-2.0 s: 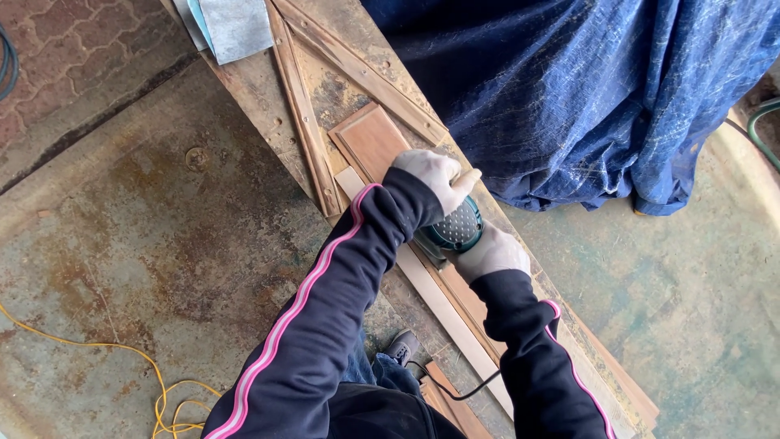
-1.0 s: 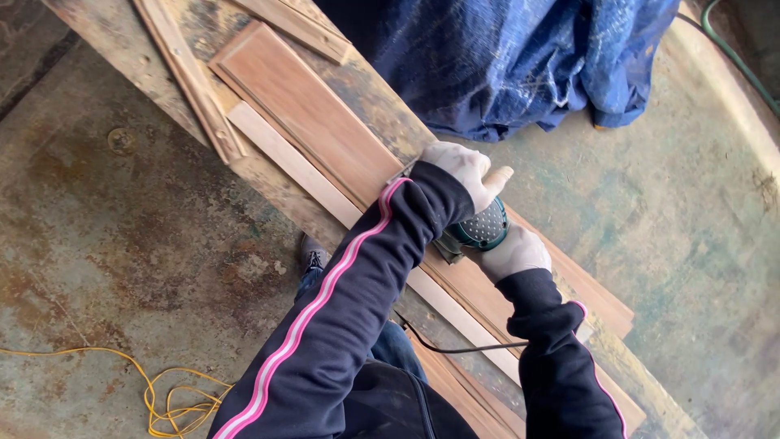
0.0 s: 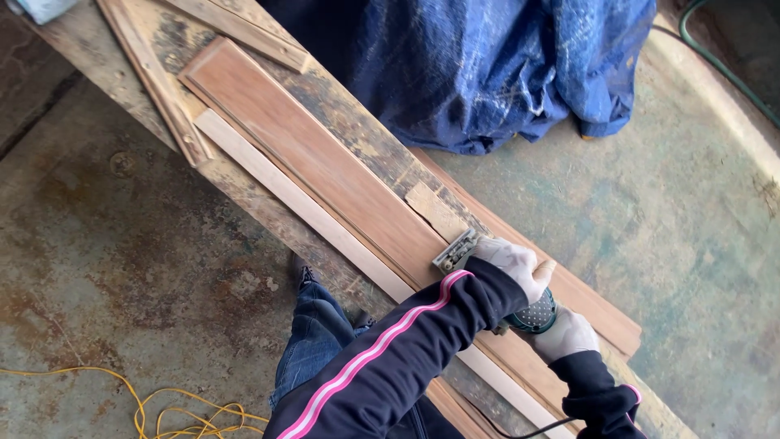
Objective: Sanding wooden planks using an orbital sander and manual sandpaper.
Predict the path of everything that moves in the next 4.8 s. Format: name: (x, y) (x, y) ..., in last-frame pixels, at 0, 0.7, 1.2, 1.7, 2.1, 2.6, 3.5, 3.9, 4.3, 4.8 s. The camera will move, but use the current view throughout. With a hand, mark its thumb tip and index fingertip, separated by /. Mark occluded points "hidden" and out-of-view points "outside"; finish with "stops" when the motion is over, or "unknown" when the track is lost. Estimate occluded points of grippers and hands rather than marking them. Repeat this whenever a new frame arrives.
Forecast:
teal and black orbital sander: (517, 300) (350, 162) (259, 70) (332, 130) (426, 223) (516, 325) (418, 249) (322, 166) (254, 93) (317, 116)
left hand: (551, 263)/(524, 269) (352, 95)/(335, 120) outside/(247, 24) (343, 57)/(322, 80) (453, 169)/(425, 176) (554, 295)/(522, 294) (440, 201)/(413, 211) (329, 98)/(313, 117) (260, 14)/(241, 46) (322, 74)/(305, 98)
right hand: (512, 325)/(538, 319) (351, 192)/(382, 179) (265, 108)/(299, 92) (332, 167)/(366, 151) (420, 250)/(448, 239) (508, 347)/(535, 349) (415, 270)/(445, 262) (314, 191)/(357, 175) (247, 128)/(295, 109) (321, 158)/(345, 132)

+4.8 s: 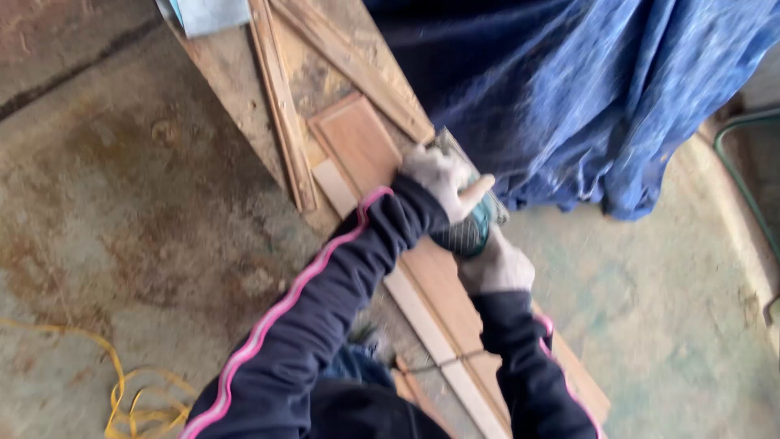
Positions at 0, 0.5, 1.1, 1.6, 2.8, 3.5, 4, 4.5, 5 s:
teal and black orbital sander: (464, 213) (526, 349) (488, 306) (425, 202) (503, 326) (383, 135) (440, 200) (401, 143) (475, 259)
left hand: (493, 189)/(460, 196) (571, 321)/(528, 327) (522, 264)/(487, 268) (456, 139)/(423, 157) (540, 287)/(507, 286) (407, 66)/(386, 90) (468, 132)/(438, 147) (431, 77)/(410, 97) (516, 211)/(484, 218)
right hand: (454, 249)/(479, 229) (513, 376)/(532, 367) (473, 327)/(501, 318) (413, 230)/(452, 216) (490, 350)/(517, 344) (382, 174)/(414, 166) (427, 232)/(453, 224) (396, 183)/(427, 182) (463, 289)/(488, 288)

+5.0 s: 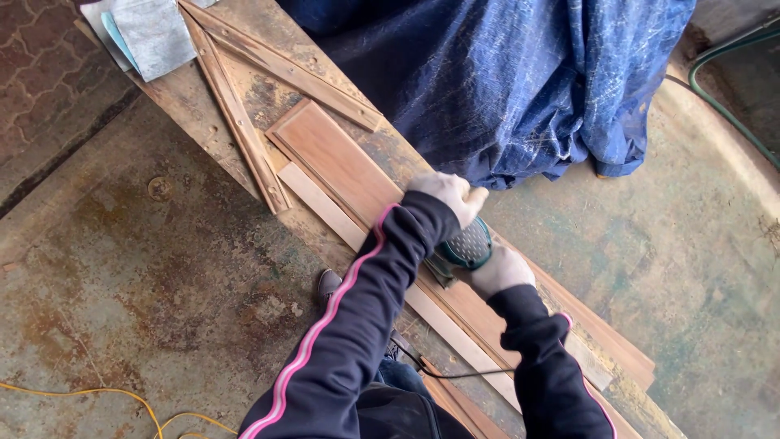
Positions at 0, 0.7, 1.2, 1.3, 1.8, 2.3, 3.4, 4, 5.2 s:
teal and black orbital sander: (458, 240) (519, 325) (394, 219) (373, 199) (361, 184) (543, 393) (582, 414) (611, 437) (566, 390)
left hand: (483, 186)/(458, 200) (550, 284)/(522, 285) (408, 159)/(388, 184) (388, 137)/(370, 162) (380, 130)/(369, 148) (567, 355)/(541, 353) (606, 391)/(582, 379) (635, 419)/(613, 410) (581, 357)/(567, 355)
right hand: (453, 271)/(479, 266) (510, 345)/(539, 345) (389, 243)/(421, 234) (369, 224)/(404, 213) (386, 225)/(394, 216) (553, 425)/(553, 406) outside/(593, 426) outside (579, 424)/(574, 414)

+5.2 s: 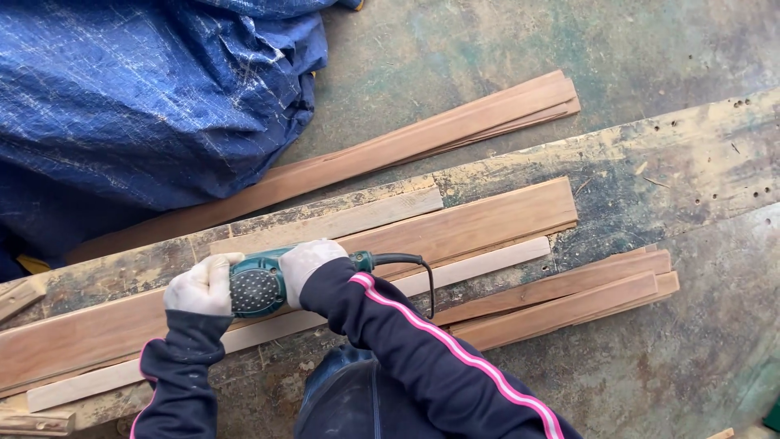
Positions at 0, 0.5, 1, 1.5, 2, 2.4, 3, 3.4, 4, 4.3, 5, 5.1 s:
teal and black orbital sander: (253, 285) (423, 243) (521, 233) (424, 254) (369, 289) (341, 269) (375, 271) (380, 280) (414, 259) (419, 262) (423, 261) (397, 265)
left hand: (222, 258)/(239, 258) (408, 214)/(402, 220) (513, 203)/(501, 214) (348, 307)/(322, 290) (377, 249)/(361, 253) (340, 221)/(332, 233) (376, 221)/(366, 234) (382, 232)/(371, 247) (416, 210)/(404, 223) (421, 215)/(407, 231) (423, 218)/(408, 228) (392, 223)/(381, 233)
right hand: (296, 289)/(300, 281) (455, 254)/(453, 244) (535, 247)/(538, 232) (446, 283)/(458, 263) (371, 320)/(390, 296) (345, 297)/(370, 279) (373, 296)/(398, 277) (385, 302)/(404, 282) (418, 279)/(435, 262) (424, 282)/(439, 268) (427, 282)/(445, 268) (404, 284)/(421, 268)

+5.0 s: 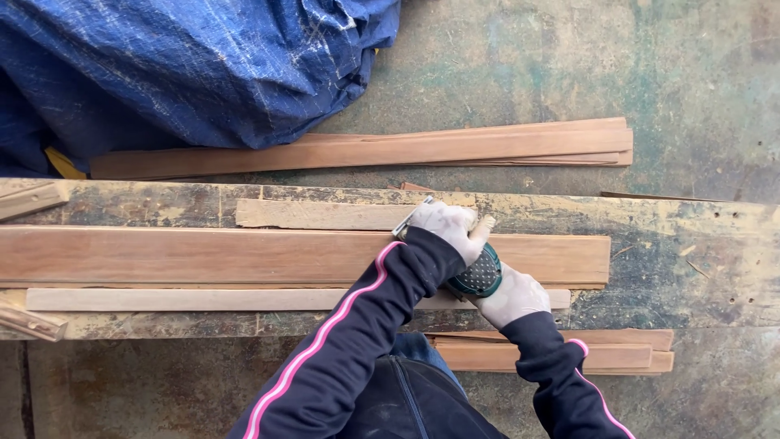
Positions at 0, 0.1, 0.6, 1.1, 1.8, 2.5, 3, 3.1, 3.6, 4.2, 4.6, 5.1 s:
teal and black orbital sander: (469, 266) (444, 262) (414, 270) (396, 267) (395, 250) (300, 240) (294, 275) (327, 285) (332, 268) (385, 265) (407, 281) (438, 265)
left hand: (489, 224)/(467, 229) (457, 219)/(439, 225) (426, 223)/(411, 229) (401, 222)/(390, 229) (396, 200)/(385, 210) (292, 191)/(291, 205) (281, 229)/(281, 240) (318, 238)/(315, 249) (326, 221)/(321, 235) (385, 220)/(374, 233) (409, 236)/(398, 244) (444, 223)/(426, 231)
right hand: (466, 287)/(485, 280) (444, 282)/(462, 272) (408, 291)/(432, 280) (391, 289)/(419, 276) (396, 276)/(419, 264) (316, 261)/(340, 249) (317, 297)/(334, 277) (341, 306)/(359, 283) (346, 286)/(365, 270) (394, 286)/(412, 272) (417, 298)/(431, 282) (442, 290)/(460, 275)

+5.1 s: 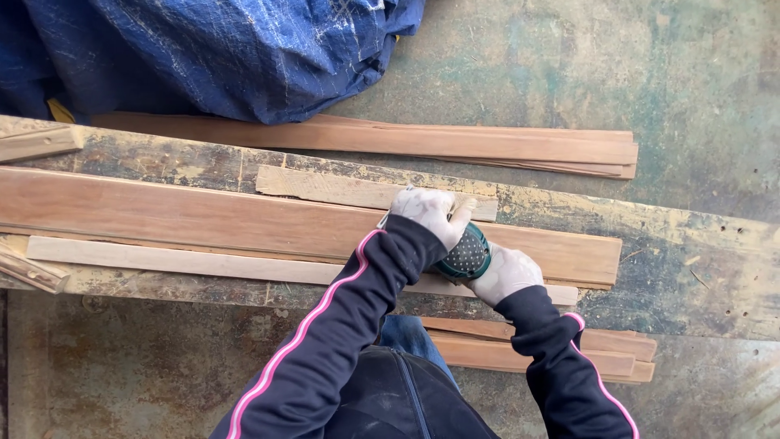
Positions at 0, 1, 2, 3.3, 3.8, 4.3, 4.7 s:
teal and black orbital sander: (457, 249) (473, 230) (219, 197) (439, 249) (307, 246) (306, 239) (406, 267)
left hand: (472, 206)/(450, 214) (475, 186)/(457, 198) (183, 145)/(192, 165) (435, 208)/(421, 218) (285, 198)/(286, 211) (280, 190)/(285, 205) (389, 228)/(379, 237)
right hand: (458, 274)/(476, 261) (477, 253)/(494, 240) (238, 222)/(259, 192) (456, 269)/(472, 253) (328, 264)/(348, 247) (323, 261)/(350, 242) (427, 287)/(444, 270)

